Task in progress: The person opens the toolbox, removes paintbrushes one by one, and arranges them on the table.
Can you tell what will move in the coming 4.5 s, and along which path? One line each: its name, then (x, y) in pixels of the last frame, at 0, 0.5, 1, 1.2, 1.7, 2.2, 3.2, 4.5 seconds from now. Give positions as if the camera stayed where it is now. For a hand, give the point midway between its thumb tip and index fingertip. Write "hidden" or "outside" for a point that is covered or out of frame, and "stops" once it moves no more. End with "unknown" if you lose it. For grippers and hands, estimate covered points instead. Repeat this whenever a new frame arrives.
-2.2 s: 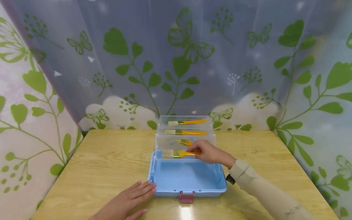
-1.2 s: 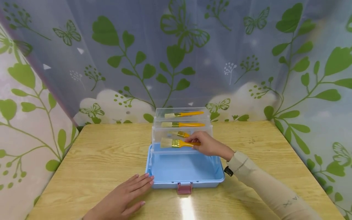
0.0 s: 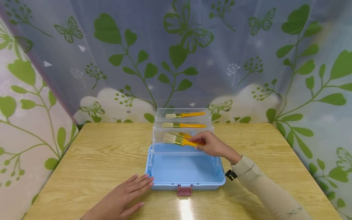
wide paintbrush with orange handle: (186, 142) (185, 143) (186, 142) (186, 141) (189, 137) (196, 133) (218, 134) (229, 137)
right hand: (191, 143) (190, 145) (192, 143) (192, 143) (196, 139) (203, 137) (221, 138) (230, 141)

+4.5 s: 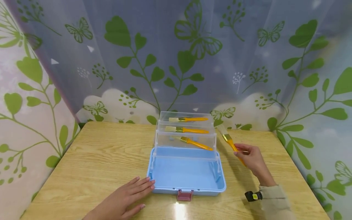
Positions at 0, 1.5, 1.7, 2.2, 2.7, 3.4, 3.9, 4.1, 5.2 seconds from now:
wide paintbrush with orange handle: (231, 143) (229, 152) stops
right hand: (231, 147) (229, 154) (228, 155) (227, 156) (228, 157) (228, 155) (226, 144) (221, 140) (194, 138)

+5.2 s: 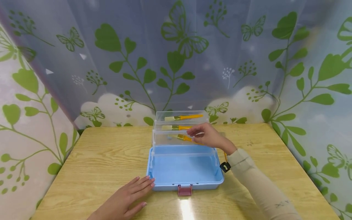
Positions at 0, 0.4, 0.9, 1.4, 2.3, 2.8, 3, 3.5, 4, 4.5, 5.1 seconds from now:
right hand: (189, 135) (189, 137) (190, 140) (192, 141) stops

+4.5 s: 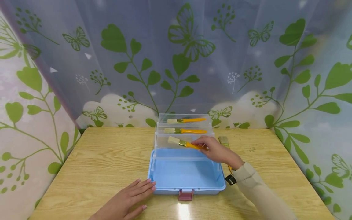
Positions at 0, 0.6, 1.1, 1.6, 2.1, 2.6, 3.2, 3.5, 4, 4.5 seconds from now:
medium paintbrush with orange handle: (190, 145) (192, 144) (197, 141) (207, 141) (218, 144) (228, 145) (235, 151) (240, 151) (243, 155) (243, 157)
right hand: (194, 145) (196, 145) (200, 143) (210, 144) (218, 146) (228, 147) (238, 152) (241, 152) (245, 154) (245, 157)

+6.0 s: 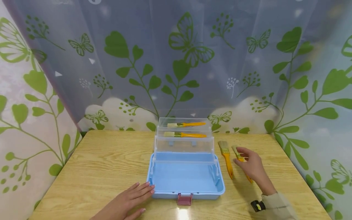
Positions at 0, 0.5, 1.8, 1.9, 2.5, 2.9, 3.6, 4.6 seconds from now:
right hand: (232, 152) (216, 139) (188, 129) (187, 129) (188, 131) (188, 132) (189, 132) (191, 130)

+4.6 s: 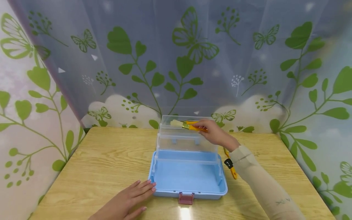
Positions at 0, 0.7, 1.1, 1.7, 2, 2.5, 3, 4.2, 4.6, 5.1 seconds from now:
narrower paintbrush with orange handle: (193, 128) (206, 129) (215, 132) (224, 138) (229, 140) (236, 144) (246, 149) (260, 162) stops
right hand: (194, 129) (207, 131) (214, 133) (223, 138) (227, 140) (233, 144) (243, 150) (257, 162) stops

